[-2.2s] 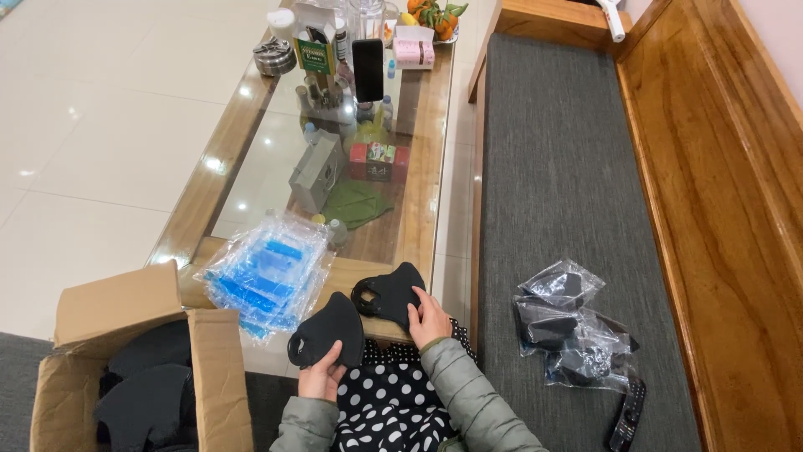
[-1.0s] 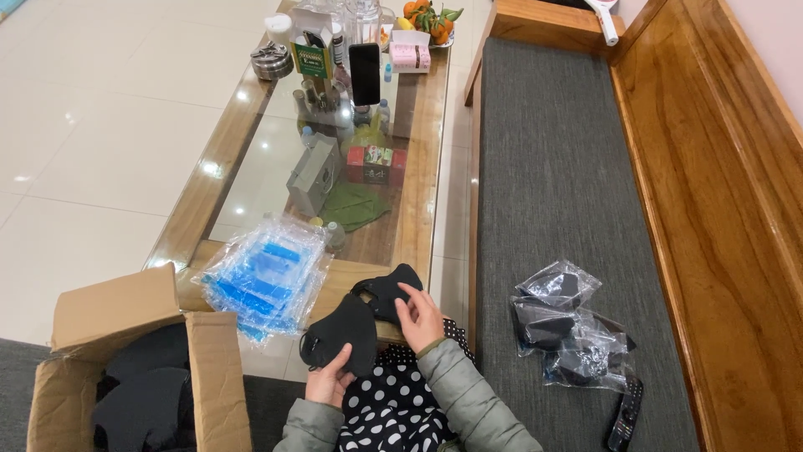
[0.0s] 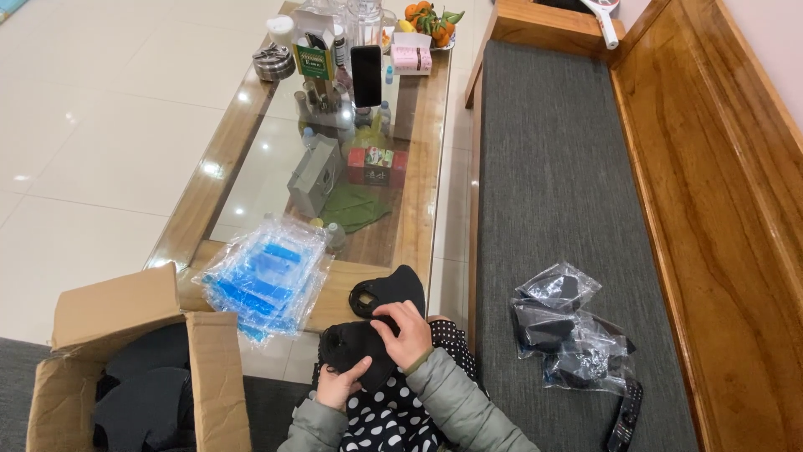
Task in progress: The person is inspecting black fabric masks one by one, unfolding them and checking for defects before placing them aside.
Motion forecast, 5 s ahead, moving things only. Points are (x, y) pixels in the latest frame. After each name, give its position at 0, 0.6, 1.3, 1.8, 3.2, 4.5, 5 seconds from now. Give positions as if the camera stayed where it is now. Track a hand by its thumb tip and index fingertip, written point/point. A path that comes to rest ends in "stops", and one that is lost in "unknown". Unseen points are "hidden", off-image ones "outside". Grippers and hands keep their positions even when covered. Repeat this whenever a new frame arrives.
stack of black fabric masks: (358, 349) (342, 342) (322, 335) (326, 337) (355, 340) (342, 343) (313, 336)
black fabric mask: (359, 345) (345, 329) (386, 297) (387, 297) (392, 290) (392, 290) hidden
black fabric mask: hidden hidden hidden hidden hidden (345, 333) (372, 295)
left hand: (369, 356)/(366, 350) (361, 353)/(354, 348) (333, 346)/(327, 342) (339, 349)/(331, 345) (365, 353)/(354, 333) (357, 349)/(348, 333) (328, 348)/(318, 339)
right hand: (375, 320)/(375, 316) (373, 332)/(374, 328) (407, 304)/(411, 299) (407, 307)/(412, 293) (372, 326)/(376, 296) (372, 334)/(370, 329) (396, 306)/(397, 302)

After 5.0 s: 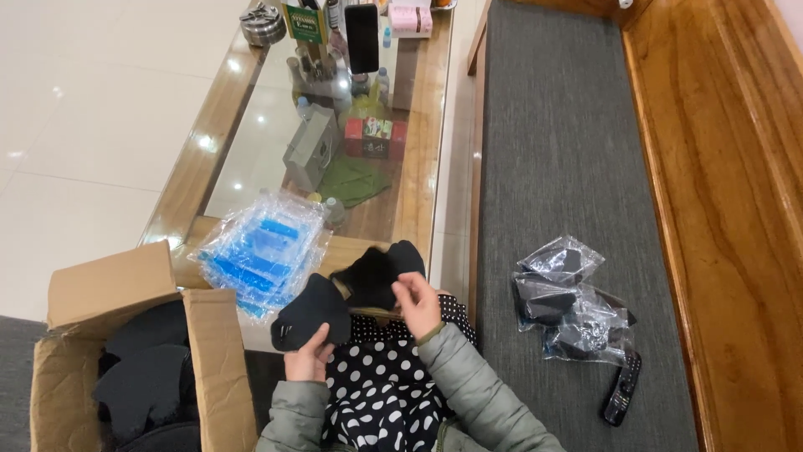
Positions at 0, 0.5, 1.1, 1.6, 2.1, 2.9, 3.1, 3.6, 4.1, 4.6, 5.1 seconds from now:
stack of black fabric masks: (311, 315) (315, 316) (325, 313) (330, 313) (359, 323) (359, 328) (359, 327) (336, 325) (322, 315) stops
black fabric mask: (369, 276) (387, 274) (385, 275) (387, 271) (387, 271) (387, 271) (387, 271) (387, 271) hidden hidden hidden
black fabric mask: hidden hidden hidden hidden hidden hidden (358, 327) (339, 313) (367, 275) (385, 275) (384, 274)
left hand: (327, 327)/(317, 318) (330, 329)/(317, 318) (338, 328)/(329, 316) (339, 326)/(332, 316) (367, 336)/(360, 320) (369, 338)/(365, 325) (368, 338)/(363, 324) (352, 327)/(348, 320) (338, 327)/(327, 319) stops
right hand: (395, 285)/(395, 281) (417, 283)/(419, 276) (402, 287)/(407, 268) (402, 286)/(407, 267) (389, 282)/(389, 265) (381, 293)/(379, 283) (380, 296)/(376, 285) (364, 318)/(366, 310) (390, 280)/(391, 278) (408, 278)/(411, 272) (400, 286)/(404, 268)

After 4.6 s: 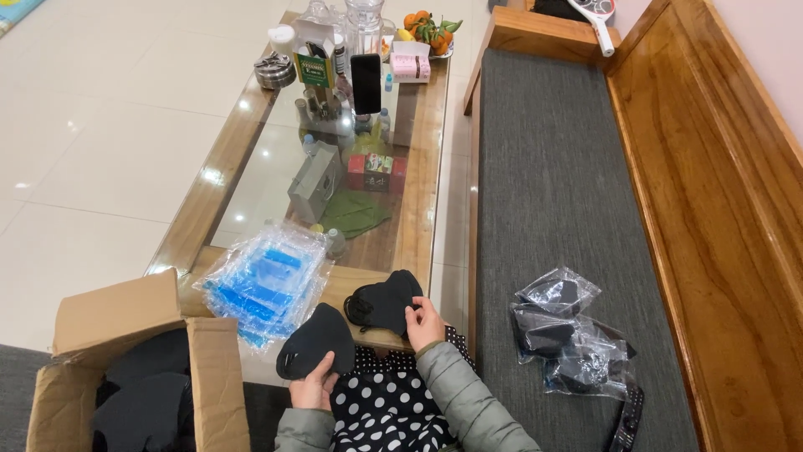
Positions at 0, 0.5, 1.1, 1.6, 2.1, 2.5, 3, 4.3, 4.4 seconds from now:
stack of black fabric masks: (317, 344) (322, 344) (333, 342) (361, 347) (358, 355) (341, 354) (336, 349) (329, 344) (330, 344)
black fabric mask: hidden hidden hidden hidden (359, 352) (346, 342) (346, 330) (388, 300) (388, 300)
left hand: (331, 354)/(322, 348) (337, 355)/(322, 347) (343, 353)/(338, 347) (367, 361)/(365, 351) (368, 364)/(360, 349) (355, 356)/(351, 349) (355, 354)/(343, 337) (335, 352)/(328, 344) (336, 352)/(328, 343)
right hand: (408, 307)/(411, 301) (401, 314)/(404, 296) (401, 313)/(404, 296) (393, 307)/(386, 300) (376, 323)/(373, 322) (365, 345)/(369, 336) (375, 336)/(376, 332) (400, 321)/(404, 302) (400, 322)/(404, 301)

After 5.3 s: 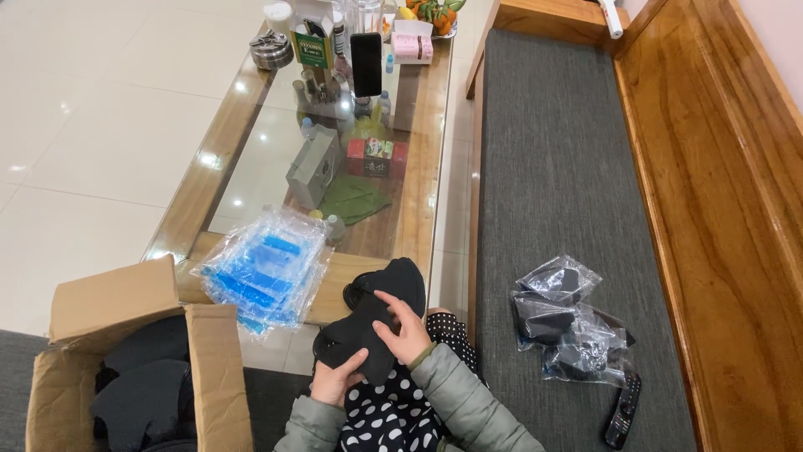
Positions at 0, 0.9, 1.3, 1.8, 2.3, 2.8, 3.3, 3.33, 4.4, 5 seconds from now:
stack of black fabric masks: (355, 340) (341, 343) (316, 332) (314, 334) (324, 332) (333, 331) (350, 337) (352, 337) (336, 340) (310, 334)
black fabric mask: hidden (344, 334) (361, 304) (386, 289) (387, 288) (388, 285) (388, 285) (388, 285) (388, 285) hidden
black fabric mask: hidden hidden hidden hidden hidden hidden hidden hidden (341, 330) (385, 290)
left hand: (364, 350)/(354, 330) (360, 349)/(348, 331) (331, 344)/(317, 331) (328, 345)/(318, 337) (336, 344)/(327, 336) (340, 341)/(329, 328) (358, 347)/(350, 333) (360, 348)/(352, 334) (355, 347)/(349, 334) (320, 343)/(316, 339)
right hand: (376, 322)/(376, 292) (373, 332)/(369, 323) (388, 310)/(388, 300) (411, 299)/(415, 297) (403, 304)/(405, 289) (402, 305)/(406, 289) (390, 300)/(390, 288) (388, 301)/(387, 288) (370, 332)/(369, 323) (408, 302)/(413, 299)

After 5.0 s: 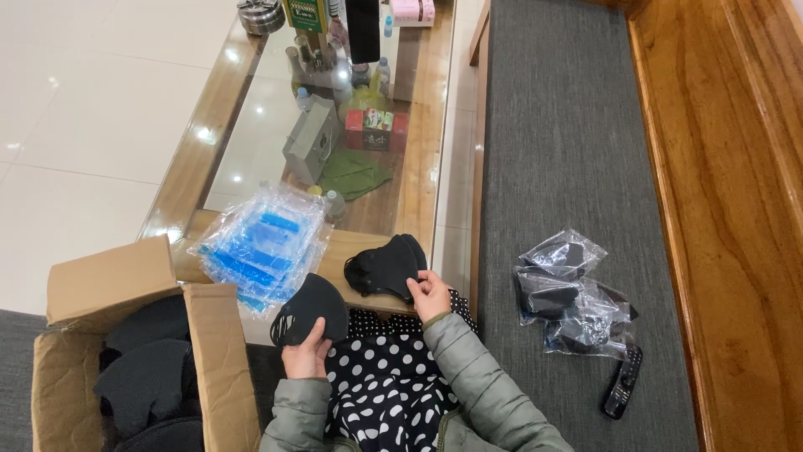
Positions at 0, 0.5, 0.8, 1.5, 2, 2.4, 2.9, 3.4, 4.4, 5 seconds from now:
stack of black fabric masks: (311, 313) (321, 313) (323, 310) (339, 313) (356, 315) (356, 325) (336, 320) (306, 313) (323, 311) (357, 317)
black fabric mask: hidden hidden hidden hidden hidden (357, 322) (339, 310) (383, 268) (385, 268) (389, 264)
left hand: (321, 321)/(317, 317) (332, 322)/(324, 314) (330, 320)/(325, 312) (345, 322)/(340, 312) (368, 331)/(368, 329) (370, 334)/(366, 322) (358, 326)/(354, 321) (319, 321)/(312, 321) (335, 321)/(328, 316) (364, 329)/(357, 316)
right hand: (410, 279)/(414, 276) (403, 283)/(406, 265) (403, 283)/(406, 266) (392, 283)/(393, 269) (376, 303)/(377, 273) (373, 301)/(372, 295) (371, 310)/(368, 302) (406, 278)/(411, 276) (407, 282)/(410, 264) (386, 283)/(384, 267)

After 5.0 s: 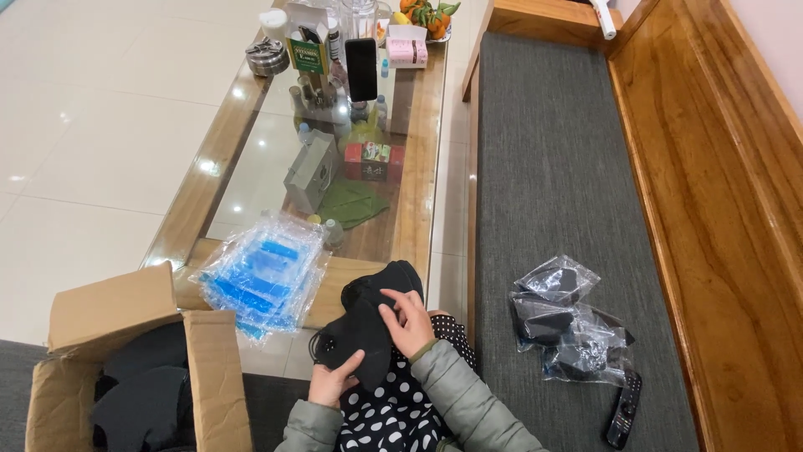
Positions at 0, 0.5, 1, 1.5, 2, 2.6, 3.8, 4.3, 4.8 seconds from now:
stack of black fabric masks: (355, 342) (352, 351) (335, 347) (308, 336) (317, 335) (324, 335) (359, 345) (348, 347) (336, 345)
black fabric mask: hidden (353, 344) (340, 335) (379, 292) (381, 292) (383, 291) stops
left hand: (362, 353)/(355, 341) (364, 354)/(360, 349) (356, 352)/(352, 343) (319, 346)/(313, 350) (327, 346)/(316, 342) (335, 347)/(327, 351) (368, 352)/(344, 373) (357, 347)/(354, 344) (348, 347)/(344, 339)
right hand: (383, 306)/(382, 291) (368, 326)/(371, 325) (369, 329)/(363, 322) (404, 303)/(410, 297) (409, 303)/(417, 293) (400, 305)/(402, 287) (377, 311)/(376, 297) (367, 332)/(370, 328) (374, 324)/(369, 318)

